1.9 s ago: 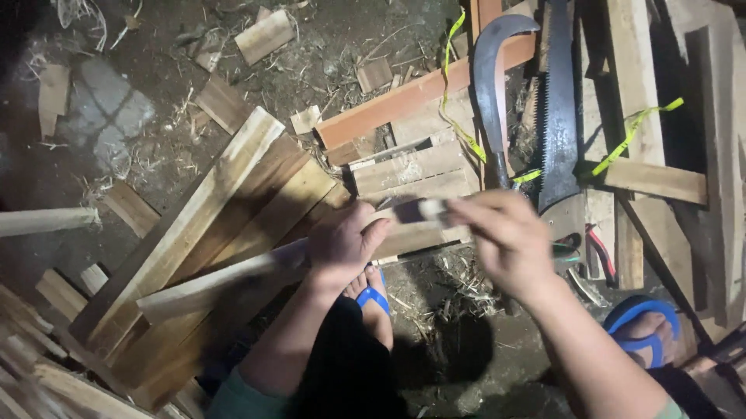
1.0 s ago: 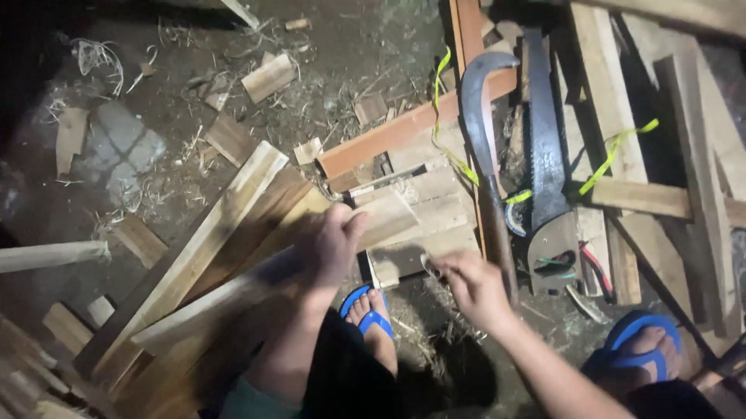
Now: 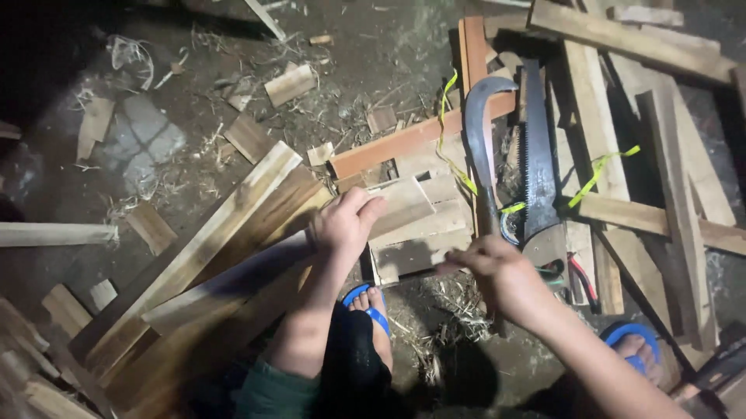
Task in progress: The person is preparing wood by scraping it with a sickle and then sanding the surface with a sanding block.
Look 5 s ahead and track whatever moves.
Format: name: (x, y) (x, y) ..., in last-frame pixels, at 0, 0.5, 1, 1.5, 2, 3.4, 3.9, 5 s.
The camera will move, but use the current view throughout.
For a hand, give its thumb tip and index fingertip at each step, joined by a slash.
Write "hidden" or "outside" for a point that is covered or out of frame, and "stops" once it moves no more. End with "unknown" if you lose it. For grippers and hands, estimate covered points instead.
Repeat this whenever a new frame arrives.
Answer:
long two-tone wooden plank: (296, 254) (302, 286) (303, 282) (301, 273) (303, 271) hidden (459, 223) (372, 229)
small folded piece of sandpaper: (449, 268) (488, 223) (459, 215) (457, 206) (468, 226) hidden hidden (292, 271)
left hand: (386, 204)/(367, 207) (398, 240)/(376, 236) (430, 268)/(398, 225) (430, 259)/(404, 219) (431, 259)/(404, 216) (238, 287)/(272, 285) (202, 312)/(218, 280) (174, 311)/(187, 273)
right hand: (473, 257)/(449, 250) (474, 245)/(476, 226) (442, 246)/(444, 237) (454, 230)/(447, 241) (447, 243)/(453, 244) unknown

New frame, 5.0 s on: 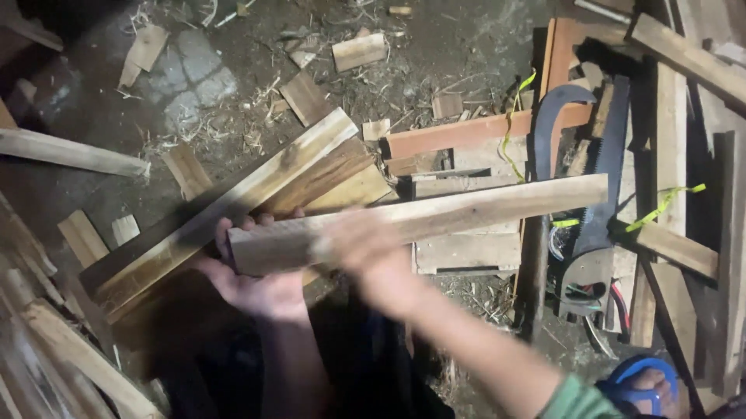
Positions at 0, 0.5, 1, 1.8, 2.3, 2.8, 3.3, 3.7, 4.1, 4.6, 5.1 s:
long two-tone wooden plank: (425, 219) (451, 220) (423, 220) (439, 226) (444, 245) (432, 248) (419, 252) (413, 252) (403, 249) stops
small folded piece of sandpaper: (326, 246) (384, 226) (552, 192) (476, 203) (492, 230) (343, 261) (408, 225) (467, 233) (509, 227) (525, 221) (497, 226)
left hand: (200, 263)/(223, 225) (219, 264)/(245, 223) (195, 265)/(222, 236) (209, 275)/(216, 255) (194, 276)/(228, 276) (184, 267)/(225, 261) (186, 260)/(225, 253) (184, 258)/(219, 249) (182, 257)/(214, 249) (179, 255)/(212, 248) (177, 253)/(209, 248)
right hand: (352, 241)/(337, 222) (383, 210)/(399, 246) (537, 204)/(532, 195) (469, 209)/(464, 199) (500, 230)/(480, 223) (352, 299)/(327, 291) (428, 230)/(407, 232) (471, 254)/(470, 232) (508, 243)/(507, 236) (528, 238)/(513, 230) (505, 237)/(495, 232)

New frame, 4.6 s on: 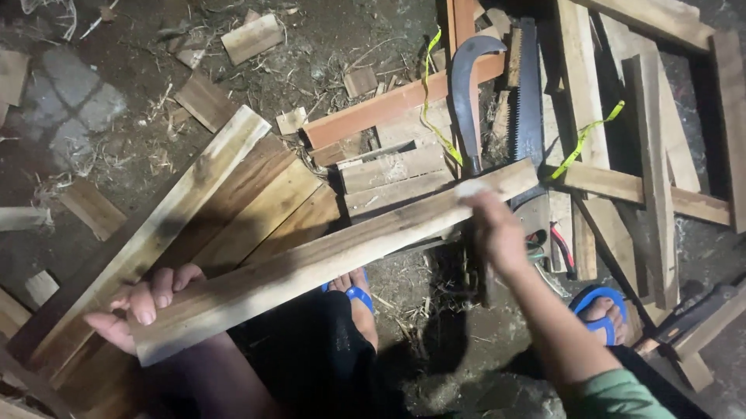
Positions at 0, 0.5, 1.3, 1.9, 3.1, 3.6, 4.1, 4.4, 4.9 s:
long two-tone wooden plank: (344, 251) (344, 252) (357, 245) (383, 233) (364, 239) (369, 239) (366, 232) (361, 234) (371, 236)
small folded piece of sandpaper: (472, 191) (444, 202) (486, 180) (398, 210) (488, 185) (473, 190) (419, 207) (437, 202) (445, 205)
left hand: (87, 316)/(117, 304) (82, 315)/(111, 306) (133, 305)/(136, 286) (142, 328)/(160, 289) (116, 332)/(146, 269) (109, 359)/(154, 276) (88, 353)/(145, 278) (92, 369)/(139, 278) (94, 338)/(144, 273)
right hand: (477, 208)/(462, 202) (453, 212)/(443, 209) (468, 208)/(471, 188) (372, 256)/(382, 218) (457, 219)/(478, 189) (456, 220)/(463, 195) (412, 243)/(414, 208) (434, 239)/(434, 210) (437, 238)/(444, 208)

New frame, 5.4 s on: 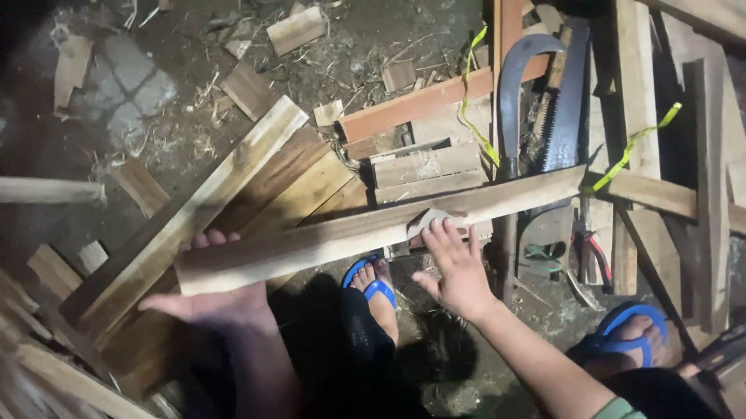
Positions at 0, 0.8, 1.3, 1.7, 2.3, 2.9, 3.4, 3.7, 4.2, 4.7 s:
long two-tone wooden plank: (387, 228) (380, 227) (374, 224) (376, 223) (386, 217) (381, 218) (367, 214) (366, 215) (361, 233) (339, 241)
small folded piece of sandpaper: (431, 222) (480, 188) (454, 201) (446, 195) (376, 211) (298, 221) (459, 174) (464, 169) (459, 199) (527, 187)
left hand: (142, 302)/(183, 253) (139, 304)/(179, 264) (145, 300)/(180, 263) (150, 298)/(182, 273) (164, 288)/(198, 257) (179, 290)/(209, 263) (175, 280)/(206, 253) (164, 275)/(208, 259) (147, 293)/(193, 290) (130, 328)/(157, 262)
right hand: (423, 257)/(430, 217) (469, 220)/(478, 190) (451, 238)/(465, 199) (444, 227)/(440, 197) (380, 242)/(367, 214) (301, 253)/(296, 247) (462, 192)/(454, 188) (459, 177)/(461, 177) (458, 209)/(452, 198) (526, 191)/(529, 195)

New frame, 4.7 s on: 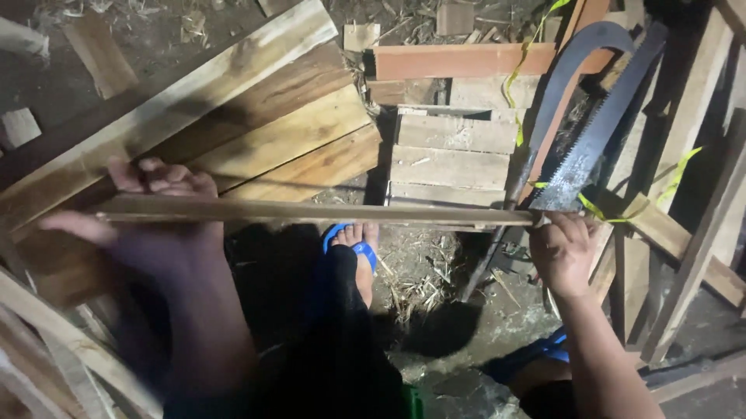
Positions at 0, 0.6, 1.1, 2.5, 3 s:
long two-tone wooden plank: (344, 214) (342, 192) (339, 196) (338, 206) (334, 209)
small folded piece of sandpaper: (541, 221) (516, 214) (277, 201) (548, 181) (547, 181)
left hand: (49, 240)/(113, 168) (66, 224)/(99, 152) (46, 241)/(96, 164) (50, 228)/(95, 186) (45, 221)/(92, 186)
right hand: (537, 224)/(541, 230) (514, 227)/(517, 220) (292, 240)/(284, 234) (547, 196)/(555, 181) (542, 197)/(553, 185)

